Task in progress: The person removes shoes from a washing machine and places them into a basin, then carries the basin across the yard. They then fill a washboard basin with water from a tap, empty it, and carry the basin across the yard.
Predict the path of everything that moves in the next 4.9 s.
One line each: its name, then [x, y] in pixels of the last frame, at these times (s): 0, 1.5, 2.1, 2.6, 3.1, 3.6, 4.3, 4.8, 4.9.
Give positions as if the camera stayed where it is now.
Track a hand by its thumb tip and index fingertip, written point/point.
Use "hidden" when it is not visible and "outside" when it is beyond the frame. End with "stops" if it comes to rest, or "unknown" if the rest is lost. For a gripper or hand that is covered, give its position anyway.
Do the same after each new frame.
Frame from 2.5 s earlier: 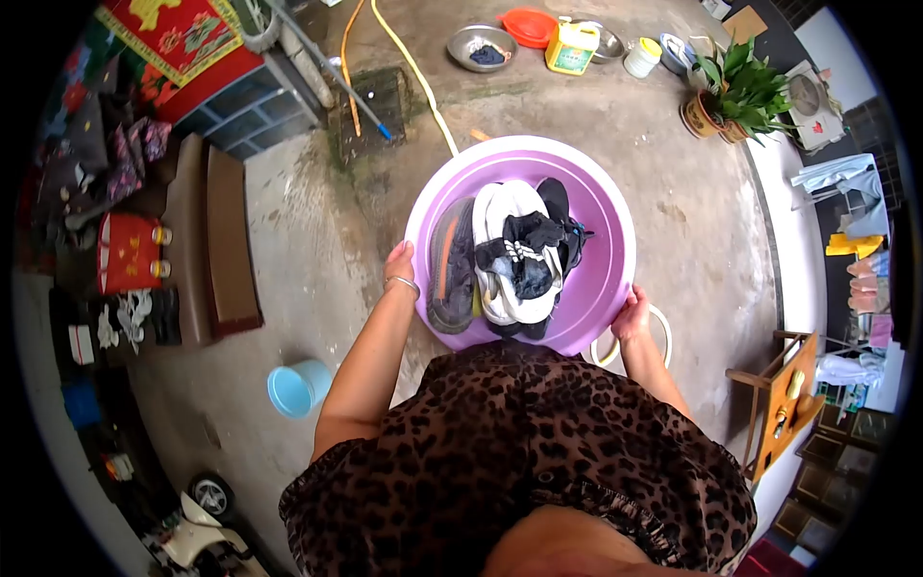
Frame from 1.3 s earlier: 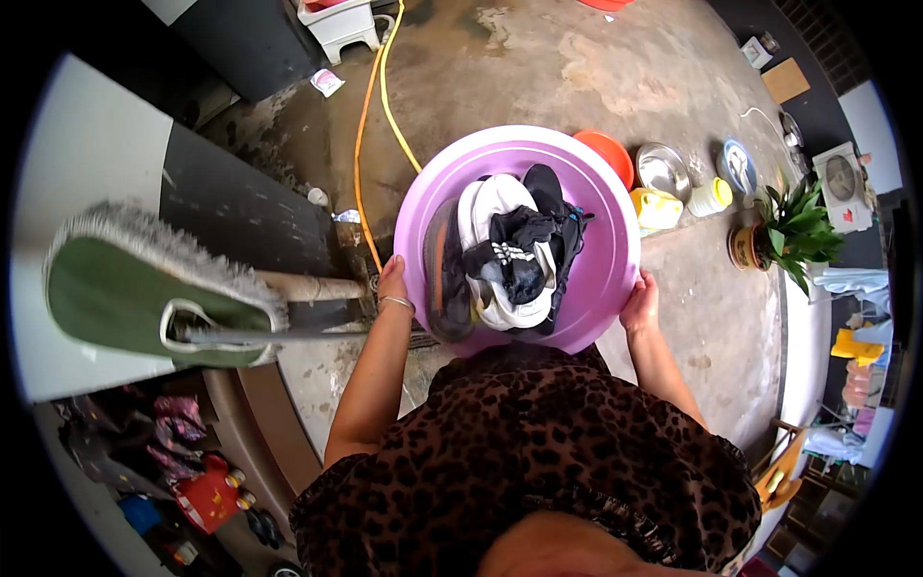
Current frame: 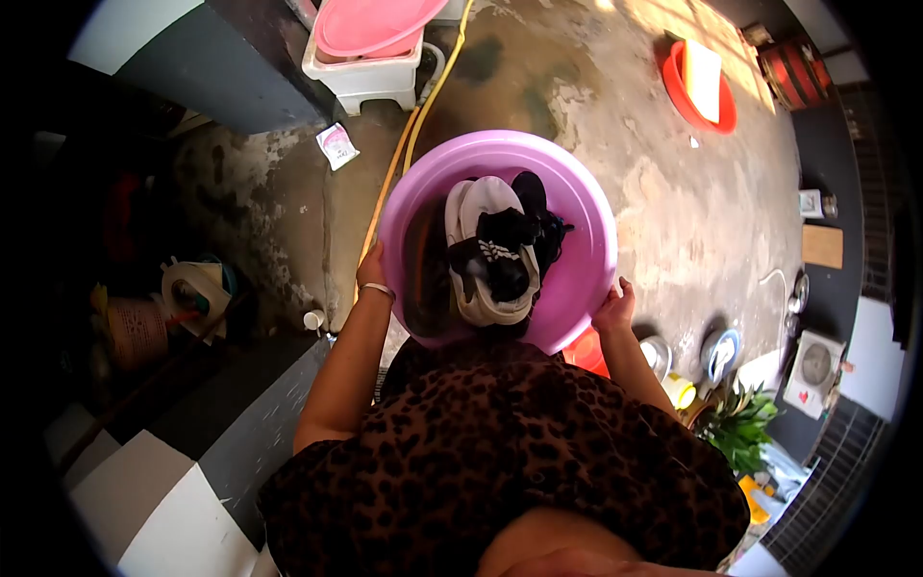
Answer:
purple basin of shoes: [498, 242] [452, 156] [459, 153] stops
pink washboard basin: [372, 20] [372, 20] [372, 20] [372, 20] [372, 20] outside outside outside outside
left hand: [376, 240]/[390, 233] [402, 217]/[410, 213] [429, 207]/[421, 216] [484, 204]/[478, 211] [424, 103]/[416, 111] [365, 2]/[355, 20] outside/[353, 4] outside outside
right hand: [622, 278]/[601, 272] [504, 119]/[499, 132] [542, 136]/[546, 139] [613, 75]/[614, 81] [609, 1]/[607, 7] outside outside outside outside

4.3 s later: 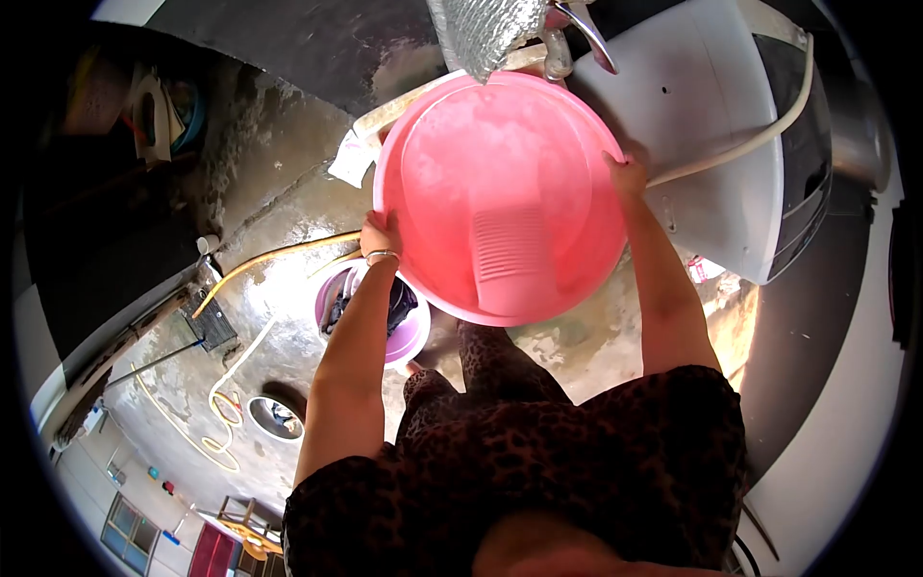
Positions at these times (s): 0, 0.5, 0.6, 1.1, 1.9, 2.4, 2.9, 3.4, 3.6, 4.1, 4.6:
pink washboard basin: [502, 198] [493, 272] [485, 299] [438, 425] [441, 433] [442, 425] [443, 422] [441, 417] [445, 418] [420, 445] [460, 488]
left hand: [397, 210]/[382, 220] [374, 305]/[364, 308] [368, 337]/[359, 341] [358, 452]/[355, 453] [401, 460]/[402, 465] [395, 446]/[395, 449] [393, 443]/[393, 445] [382, 439]/[382, 434] [386, 437]/[386, 430] [400, 460]/[409, 461] [380, 511]/[357, 502]
right hand: [604, 154]/[621, 161] [617, 212]/[625, 220] [614, 236]/[622, 244] [541, 372]/[557, 372] [476, 388]/[492, 385] [485, 379]/[500, 378] [477, 373]/[494, 369] [478, 368]/[489, 358] [481, 376]/[487, 361] [368, 433]/[370, 432] [564, 494]/[562, 478]

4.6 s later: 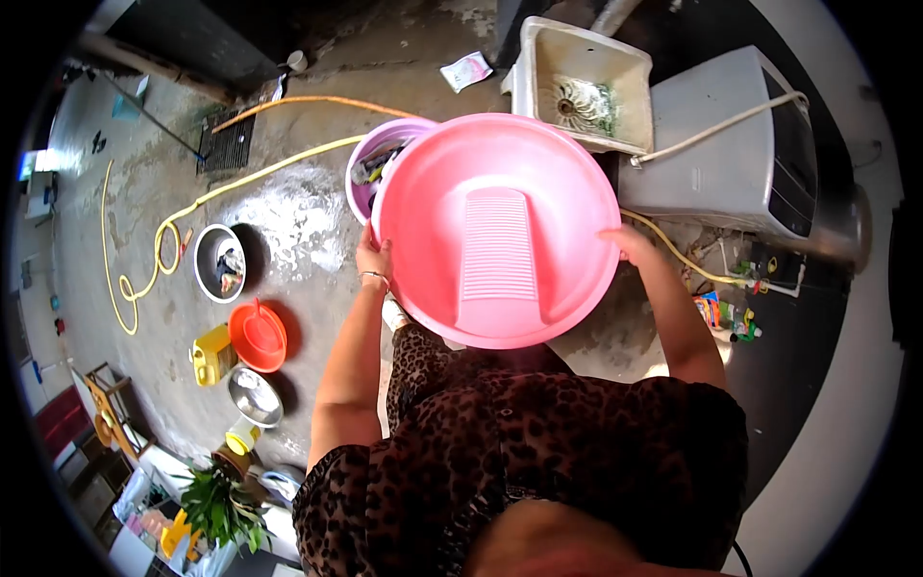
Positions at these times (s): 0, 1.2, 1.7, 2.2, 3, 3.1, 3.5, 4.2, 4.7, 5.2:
pink washboard basin: [496, 231] [600, 90] [617, 90] [648, 55] [621, 86] [615, 92] [606, 94] [615, 78] [601, 83] [625, 90]
left hand: [390, 239]/[371, 221] [418, 112]/[411, 117] [466, 92]/[460, 97] [476, 89]/[465, 95] [502, 91]/[487, 99] [504, 91]/[489, 99] [484, 114]/[471, 120] [385, 250]/[378, 252] [357, 343]/[356, 342] [340, 340]/[340, 339]
right hand: [598, 232]/[593, 229] [643, 146]/[641, 148] [672, 124]/[683, 131] outside [653, 149]/[651, 149] [647, 159]/[647, 160] [652, 156]/[649, 154] [674, 128]/[676, 147] [621, 112]/[639, 120] [600, 112]/[611, 119]

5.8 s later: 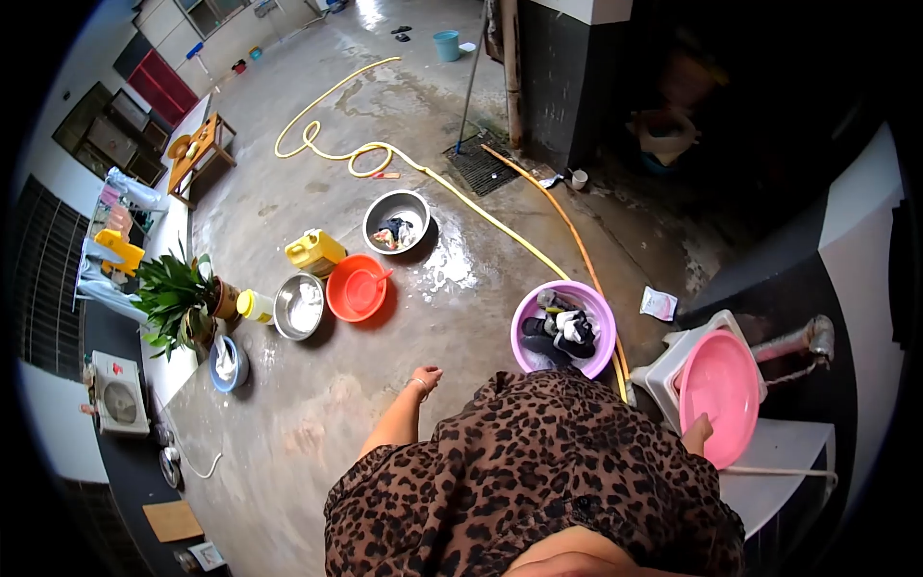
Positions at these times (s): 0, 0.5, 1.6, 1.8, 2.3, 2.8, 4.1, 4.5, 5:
left hand: [441, 371]/[438, 369] [452, 364]/[448, 363] [475, 357]/[470, 354] [485, 356]/[481, 353] [476, 354]/[473, 353] [488, 351]/[485, 350] [469, 360]/[466, 359] [470, 359]/[466, 358] [477, 359]/[472, 356]
right hand: [699, 416]/[698, 425] [700, 436]/[695, 445] [694, 462]/[693, 477] [694, 462]/[691, 475] [701, 459]/[699, 471] [704, 462]/[700, 468] [701, 452]/[696, 458] [698, 453]/[693, 459] [687, 467]/[687, 476]

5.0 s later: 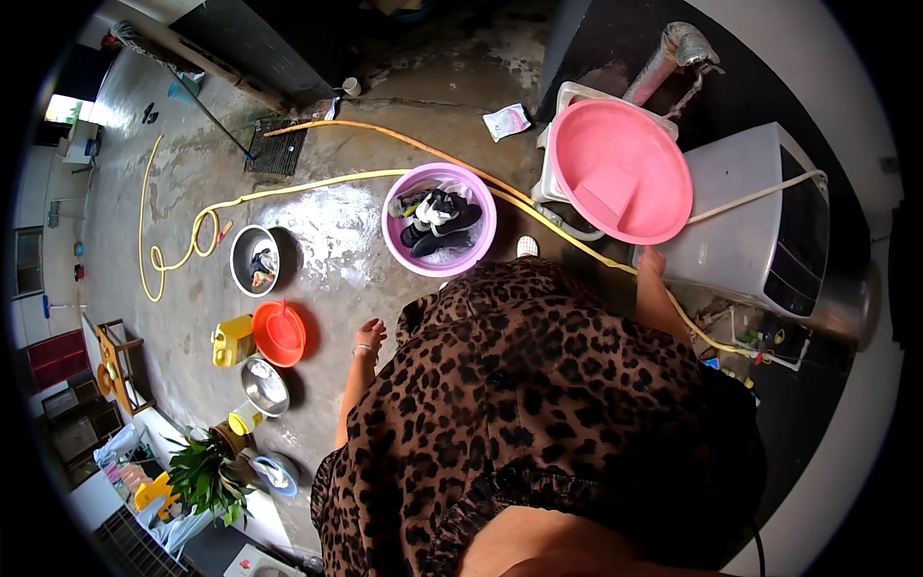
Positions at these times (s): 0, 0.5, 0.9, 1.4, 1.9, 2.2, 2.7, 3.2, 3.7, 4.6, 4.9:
metal tap lever: [715, 68] [715, 68] [715, 68] [715, 68] [715, 68] [715, 68] [695, 86] [718, 132] [728, 122] [720, 81] [723, 75]
left hand: [382, 320]/[379, 318] [384, 314]/[382, 313] [386, 316]/[385, 315] [383, 317]/[383, 316] [378, 322]/[378, 321] [409, 285]/[405, 285] [479, 245]/[473, 239] [553, 195]/[538, 181] [554, 196]/[544, 193] [493, 225]/[481, 218] [473, 236]/[465, 229]
right hand: [646, 245]/[653, 251] [651, 245]/[653, 252] [651, 237]/[656, 244] [644, 245]/[651, 253] [660, 242]/[674, 246] [718, 124]/[739, 113] [723, 78]/[722, 78] [682, 180]/[693, 185] [724, 126]/[722, 122] [725, 90]/[707, 81] [671, 120]/[662, 120]

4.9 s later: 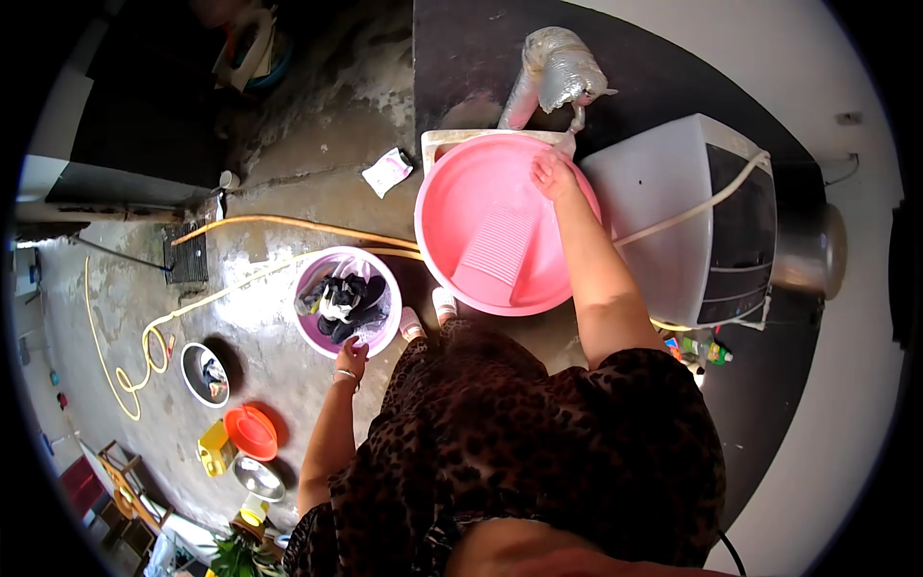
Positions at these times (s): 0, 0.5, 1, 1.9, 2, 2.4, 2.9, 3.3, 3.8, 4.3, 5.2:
metal tap lever: [603, 92] [603, 92] [603, 92] [603, 92] [603, 92] [597, 88] [556, 72] [548, 69] stops
left hand: [365, 346]/[357, 337] [381, 300]/[379, 295] [520, 186]/[516, 184] [514, 159]/[511, 159] [488, 163]/[483, 163] [358, 233]/[356, 231] [313, 378]/[315, 377] [326, 332]/[323, 330] [343, 348]/[341, 345] [356, 345]/[352, 343] [360, 346]/[357, 344]
right hand: [549, 152]/[538, 153] [582, 261]/[585, 263] [610, 296]/[612, 295] [625, 302]/[626, 299] [642, 263]/[643, 256] [618, 112]/[631, 91] [570, 91]/[588, 71] [570, 94]/[580, 75] [566, 92]/[577, 75] [569, 95]/[580, 78] [579, 91]/[581, 77]

